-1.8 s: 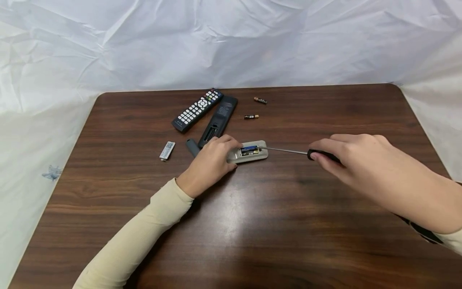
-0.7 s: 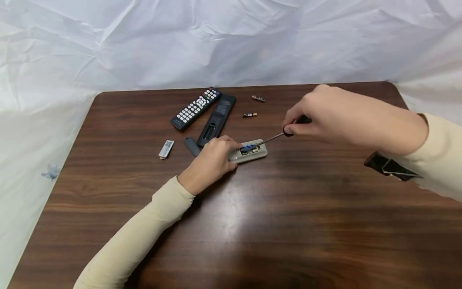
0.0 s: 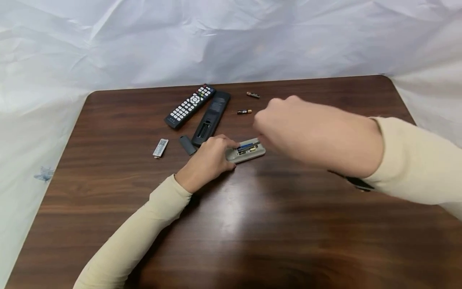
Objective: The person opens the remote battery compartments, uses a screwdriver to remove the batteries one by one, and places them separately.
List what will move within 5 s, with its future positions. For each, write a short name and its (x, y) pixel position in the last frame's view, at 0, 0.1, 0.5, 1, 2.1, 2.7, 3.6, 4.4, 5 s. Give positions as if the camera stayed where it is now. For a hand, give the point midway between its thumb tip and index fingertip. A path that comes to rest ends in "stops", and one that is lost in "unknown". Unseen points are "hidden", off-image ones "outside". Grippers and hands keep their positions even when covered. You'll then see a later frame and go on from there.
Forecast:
black-handled screwdriver: (270, 148) (269, 150) (267, 159) (273, 178) (265, 158) (284, 162) (292, 158) stops
right hand: (275, 142) (276, 145) (290, 168) (289, 182) (285, 166) (298, 174) (310, 165) stops

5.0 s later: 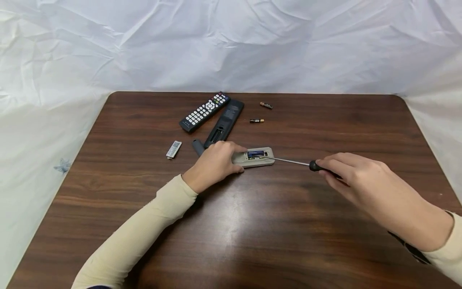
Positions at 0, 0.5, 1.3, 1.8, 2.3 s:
black-handled screwdriver: (307, 165) (307, 158) (317, 150) (324, 154) (322, 157)
blue battery: (256, 153) (256, 150) (250, 119) stops
right hand: (324, 171) (324, 163) (337, 155) (346, 160) (343, 161)

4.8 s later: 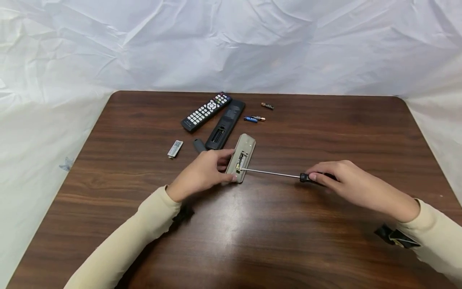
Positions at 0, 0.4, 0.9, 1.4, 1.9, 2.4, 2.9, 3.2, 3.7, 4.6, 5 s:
black-handled screwdriver: hidden (293, 176) (296, 173) (296, 176) (294, 175) (299, 174) (305, 174) (299, 174) (294, 174) (290, 168) (290, 170)

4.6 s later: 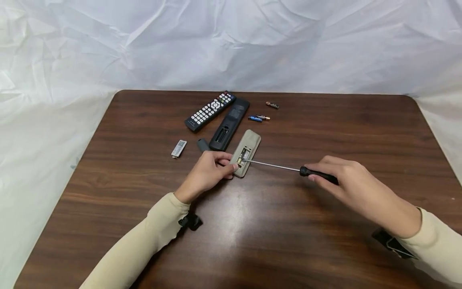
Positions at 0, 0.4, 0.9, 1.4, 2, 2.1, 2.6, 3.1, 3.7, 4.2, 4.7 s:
right hand: (310, 175) (308, 175) (307, 175) (309, 171) (309, 168) (310, 169) (313, 167) (307, 170) (316, 166) (323, 167) (319, 172)

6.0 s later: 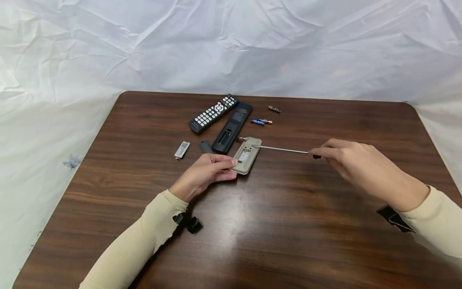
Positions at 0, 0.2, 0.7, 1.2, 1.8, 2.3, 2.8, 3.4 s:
beige and white remote: (245, 156) (246, 156) (247, 159) (235, 163) (234, 163) (232, 161) (233, 160) (228, 156)
black-handled screwdriver: (306, 153) (307, 151) (314, 151) (323, 165) (324, 162) (324, 161) (328, 155) (330, 154)
left hand: (238, 164) (238, 163) (236, 166) (225, 173) (223, 173) (222, 172) (226, 177) (217, 176)
right hand: (322, 158) (323, 156) (332, 158) (338, 172) (337, 170) (337, 167) (341, 162) (342, 159)

